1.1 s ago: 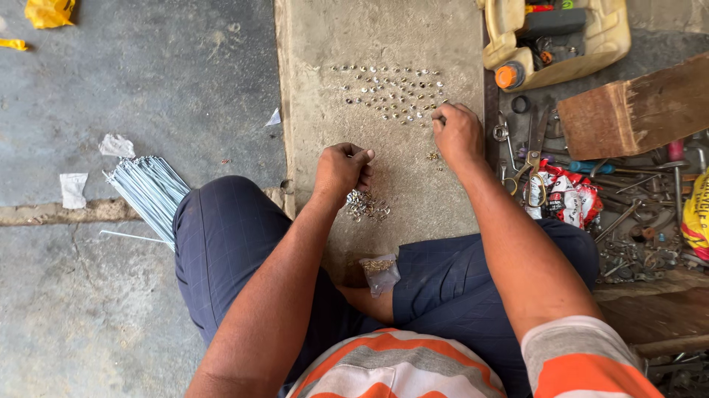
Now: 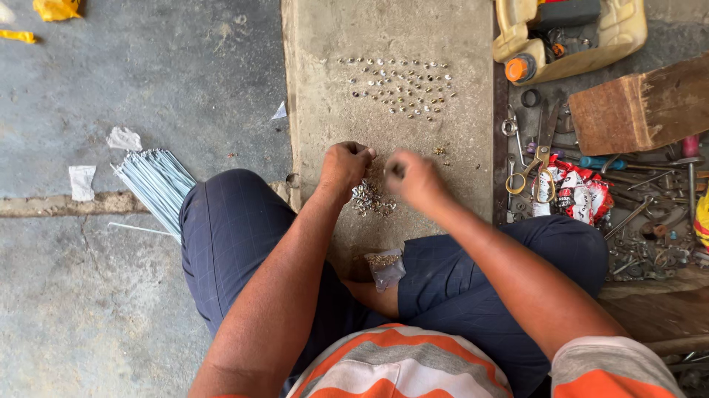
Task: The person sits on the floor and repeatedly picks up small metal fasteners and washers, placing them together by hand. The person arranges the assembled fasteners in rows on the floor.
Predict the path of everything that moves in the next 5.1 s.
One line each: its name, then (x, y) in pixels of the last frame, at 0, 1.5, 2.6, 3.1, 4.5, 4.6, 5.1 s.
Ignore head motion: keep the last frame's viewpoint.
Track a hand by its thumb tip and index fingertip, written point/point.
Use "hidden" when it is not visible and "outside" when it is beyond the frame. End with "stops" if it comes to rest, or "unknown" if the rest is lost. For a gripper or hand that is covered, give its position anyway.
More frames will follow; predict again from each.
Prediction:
small metal fastener with washer: hidden hidden (382, 155) (393, 154) (454, 104) stops
left hand: (372, 151)/(370, 161) (364, 141)/(365, 150) (379, 150)/(374, 160) (372, 159)/(381, 160) (377, 159)/(377, 158) stops
right hand: (389, 179)/(391, 175) (435, 125)/(439, 112) (386, 158)/(383, 153) (398, 157)/(398, 152) (397, 168)/(398, 161) (397, 164)/(396, 158) (392, 163)/(391, 157)

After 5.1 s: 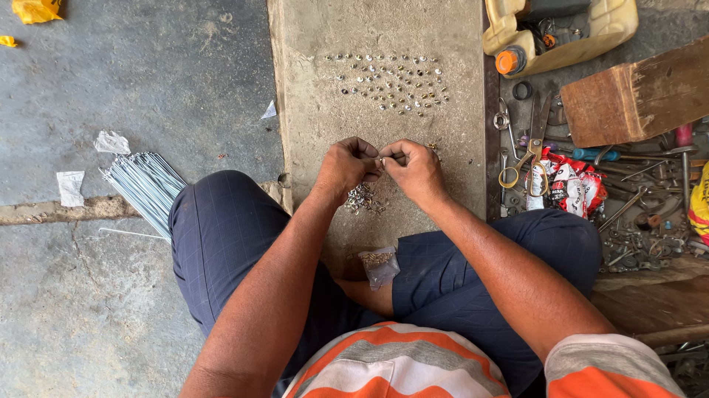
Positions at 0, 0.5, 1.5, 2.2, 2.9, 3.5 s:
small metal fastener with washer: (379, 160) (377, 164) (451, 111) (451, 111) (451, 111) hidden
small metal fastener with washer: hidden hidden hidden (375, 158) (378, 158) (431, 118)
left hand: (376, 160)/(373, 156) (376, 161)/(373, 156) (363, 150)/(359, 152) (376, 158)/(371, 167) (373, 158)/(378, 160) (352, 150)/(358, 144)
right hand: (386, 161)/(385, 155) (383, 167)/(382, 158) (394, 208)/(390, 200) (383, 161)/(379, 158) (389, 159)/(390, 154) (430, 129)/(433, 119)

